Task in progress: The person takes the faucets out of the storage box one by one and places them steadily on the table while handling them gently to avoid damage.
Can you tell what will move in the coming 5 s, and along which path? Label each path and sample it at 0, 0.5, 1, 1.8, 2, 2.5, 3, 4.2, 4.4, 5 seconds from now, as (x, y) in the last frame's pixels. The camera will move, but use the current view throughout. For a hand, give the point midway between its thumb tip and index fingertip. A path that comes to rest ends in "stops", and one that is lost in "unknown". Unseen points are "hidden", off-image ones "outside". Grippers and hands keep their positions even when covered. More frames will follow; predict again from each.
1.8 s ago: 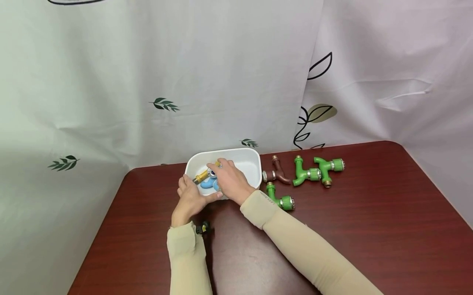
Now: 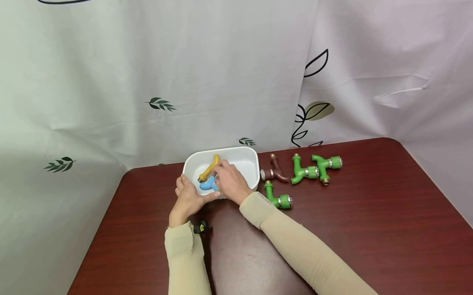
yellow faucet: (211, 167) (212, 168) (213, 169) (213, 164) (213, 163) (219, 161) (223, 162) (240, 165) (243, 167) (256, 173)
right hand: (210, 178) (211, 176) (213, 178) (212, 172) (213, 171) (219, 169) (224, 170) (245, 174) (249, 177) (262, 182)

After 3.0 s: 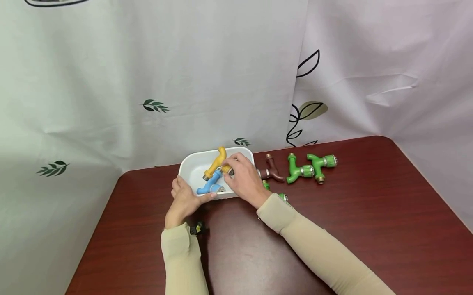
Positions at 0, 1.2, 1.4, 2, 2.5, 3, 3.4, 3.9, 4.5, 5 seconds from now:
yellow faucet: (219, 162) (236, 166) (238, 168) (250, 174) (261, 179) (273, 183) (282, 187) (293, 195) (302, 197) (303, 197)
right hand: (220, 170) (240, 174) (245, 176) (258, 181) (269, 186) (284, 190) (292, 192) (302, 197) (312, 201) (312, 201)

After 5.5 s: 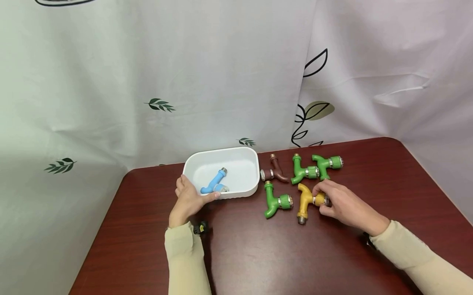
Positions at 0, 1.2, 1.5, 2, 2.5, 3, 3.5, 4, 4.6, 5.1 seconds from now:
right hand: (317, 203) (315, 202) (311, 197) (300, 190) (284, 183) (269, 180) (253, 177) (234, 182) (219, 184) (211, 187)

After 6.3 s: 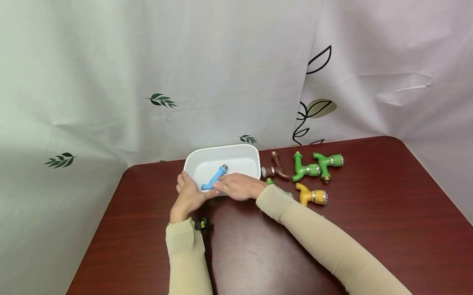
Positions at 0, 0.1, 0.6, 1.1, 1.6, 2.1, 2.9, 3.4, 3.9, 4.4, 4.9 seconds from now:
light blue faucet: (216, 178) (216, 178) (220, 176) (222, 175) (222, 174) (224, 170) (225, 167) (229, 168) (236, 170) (251, 172) (267, 176)
right hand: (212, 191) (213, 191) (217, 186) (221, 184) (222, 181) (226, 178) (230, 175) (235, 175) (244, 178) (260, 181) (280, 186)

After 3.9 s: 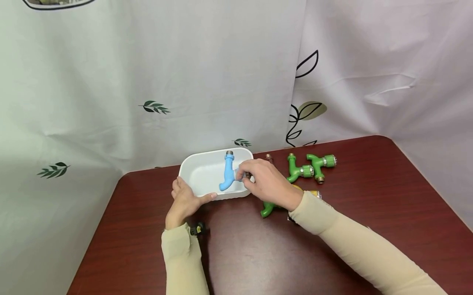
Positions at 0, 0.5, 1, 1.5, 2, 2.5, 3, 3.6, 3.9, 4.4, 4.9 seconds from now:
light blue faucet: (230, 174) (245, 175) (261, 178) (279, 180) (297, 187) (315, 191) (332, 197) (336, 206) stops
right hand: (238, 181) (254, 183) (273, 188) (294, 191) (314, 197) (331, 200) (347, 202) (352, 210) (350, 211) (349, 211) (344, 204)

